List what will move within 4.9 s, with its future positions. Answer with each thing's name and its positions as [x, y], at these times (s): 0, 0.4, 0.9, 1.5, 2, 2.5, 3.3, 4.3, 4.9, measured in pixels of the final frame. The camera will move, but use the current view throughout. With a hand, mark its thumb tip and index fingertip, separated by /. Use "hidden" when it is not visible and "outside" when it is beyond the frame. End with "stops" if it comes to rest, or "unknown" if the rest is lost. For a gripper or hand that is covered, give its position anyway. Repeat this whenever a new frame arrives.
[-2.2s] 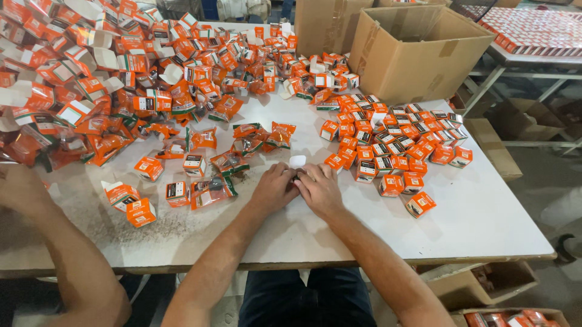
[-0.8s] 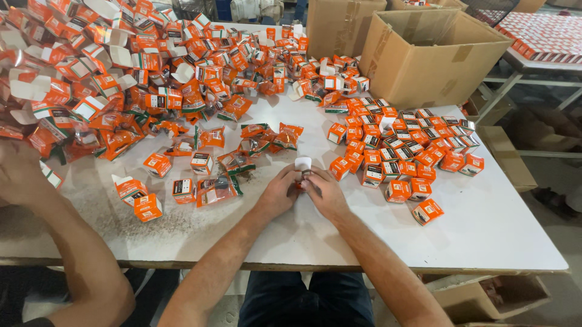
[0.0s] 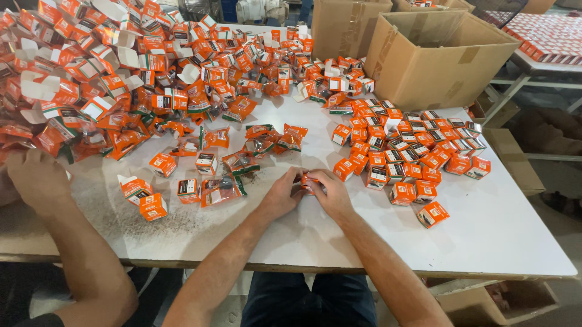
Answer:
small orange carton: [305, 182] [308, 182] [307, 183] [307, 183] [307, 182] [307, 182] [307, 182] [306, 183] [323, 173]
left hand: [306, 192]/[306, 172] [303, 192]/[306, 183] [306, 310]/[314, 304] [250, 243]/[264, 226] [229, 227]/[243, 208] [239, 241]/[258, 227] outside/[353, 321] [68, 165]/[69, 169] unknown
right hand: [309, 184]/[309, 176] [311, 189]/[309, 180] [311, 191]/[310, 179] [310, 189]/[310, 177] [309, 190]/[308, 179] [310, 189]/[309, 177] [310, 189]/[308, 176] [310, 189]/[309, 177] [318, 177]/[322, 159]

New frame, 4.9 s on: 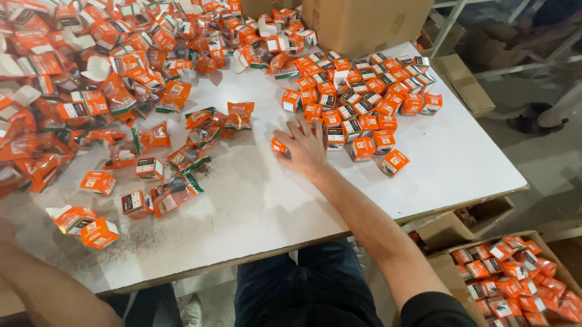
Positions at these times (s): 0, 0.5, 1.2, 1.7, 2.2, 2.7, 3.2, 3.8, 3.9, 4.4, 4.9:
small orange carton: [281, 147] [283, 141] [288, 140] [298, 138] [304, 136] stops
small orange plastic packet: hidden hidden hidden hidden hidden [258, 158] [255, 177] hidden hidden hidden hidden
orange and clear plastic packet: [238, 116] [238, 116] [238, 116] [238, 116] [240, 113] [244, 144] stops
small orange carton: [150, 169] [150, 169] [150, 169] [150, 169] [150, 169] [150, 169] [150, 169] [150, 169] [154, 166] [132, 196] [138, 206]
small orange carton: [97, 183] [97, 183] [97, 183] [97, 183] [97, 183] [97, 183] [97, 183] [102, 190] [103, 191] [107, 196] [109, 202]
right hand: [277, 153]/[276, 133] [279, 151]/[279, 127] [398, 139]/[399, 121] [393, 101]/[398, 91] [333, 114]/[336, 100] [254, 165]/[253, 145] [248, 178]/[247, 166] [257, 174]/[249, 171] [257, 174]/[248, 172] [255, 175]/[245, 173] [243, 185]/[236, 179]

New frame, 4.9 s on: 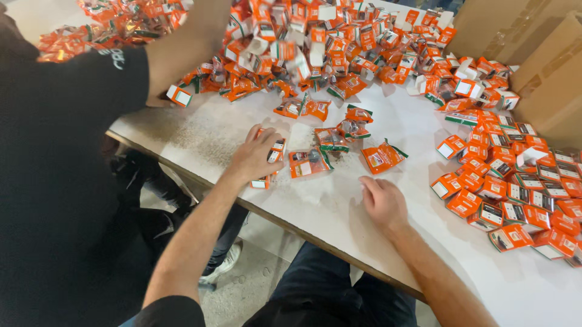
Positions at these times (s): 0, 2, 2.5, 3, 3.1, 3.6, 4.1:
left hand: [282, 165]/[280, 137] [310, 47]/[305, 30] [320, 49]/[302, 40] [358, 89]/[348, 84] [367, 97]/[358, 92] [404, 107]/[405, 96] [417, 169]/[419, 161]

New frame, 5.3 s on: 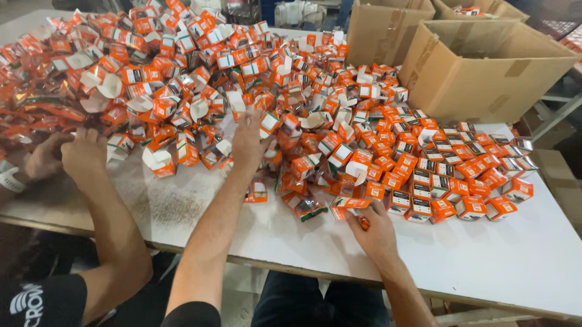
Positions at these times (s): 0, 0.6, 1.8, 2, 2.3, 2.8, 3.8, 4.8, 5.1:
small orange carton: [346, 208] [335, 221] [341, 216] stops
small orange plastic packet: [364, 223] hidden [385, 232] [390, 237] [380, 256] [355, 215] [342, 220] hidden hidden
left hand: [271, 142]/[258, 113] [321, 223]/[331, 211] [348, 234]/[349, 204] [348, 235]/[351, 203] [348, 237]/[352, 204] [348, 236]/[352, 198] [343, 233]/[344, 207] [344, 232]/[342, 215] [344, 230]/[338, 206]
right hand: [347, 214]/[353, 204] [345, 217]/[347, 212] [365, 225]/[376, 216] [378, 229]/[377, 219] [388, 228]/[380, 221] [352, 227]/[366, 208] [342, 228]/[346, 212] [347, 222]/[353, 214] [343, 230]/[344, 213]

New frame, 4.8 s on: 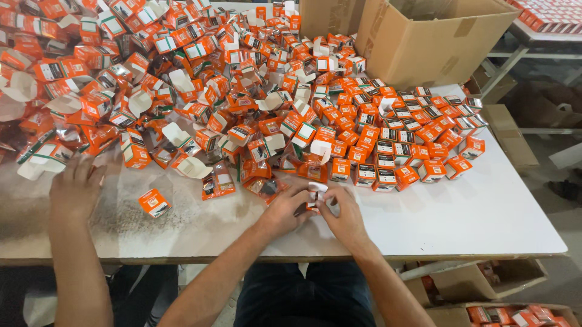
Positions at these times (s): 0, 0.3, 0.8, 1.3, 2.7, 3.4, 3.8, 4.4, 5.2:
small orange carton: [314, 200] [314, 201] [318, 197] [348, 169] stops
small orange carton: hidden hidden hidden hidden [295, 189] [304, 190] [312, 190] [309, 187] [312, 185]
small orange plastic packet: hidden hidden hidden hidden [329, 210] [333, 193] [327, 193] [332, 182] [313, 187]
left hand: [316, 214]/[312, 197] [316, 211]/[307, 188] [309, 212]/[311, 203] [321, 154]/[333, 141] [290, 188]/[292, 181] [302, 182]/[296, 176] [313, 197]/[303, 189] [317, 201]/[312, 170] [315, 202]/[309, 182]
right hand: [318, 203]/[323, 194] [315, 212]/[313, 195] [319, 215]/[315, 199] [358, 170]/[359, 160] [328, 187]/[325, 179] [324, 189]/[328, 175] [326, 185]/[325, 177] [322, 189]/[343, 174] [321, 187]/[318, 176]

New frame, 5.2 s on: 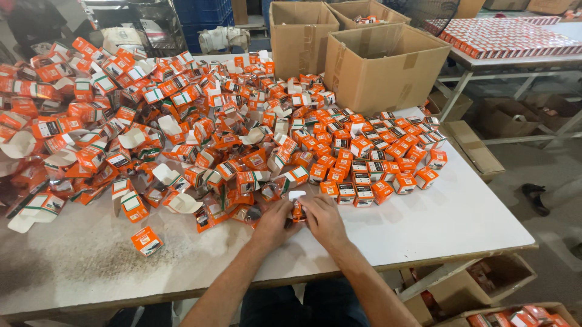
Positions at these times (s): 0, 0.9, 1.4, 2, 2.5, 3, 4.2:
left hand: [302, 225]/[294, 206] [297, 223]/[291, 205] [301, 226]/[300, 208] [301, 222]/[299, 208] [302, 222]/[295, 204] [300, 220]/[294, 203] [296, 227]/[297, 220]
right hand: [305, 210]/[301, 200] [299, 214]/[298, 207] [305, 210]/[314, 197] [306, 209]/[304, 203] [307, 214]/[301, 203] [299, 216]/[300, 203] [306, 229]/[303, 215]

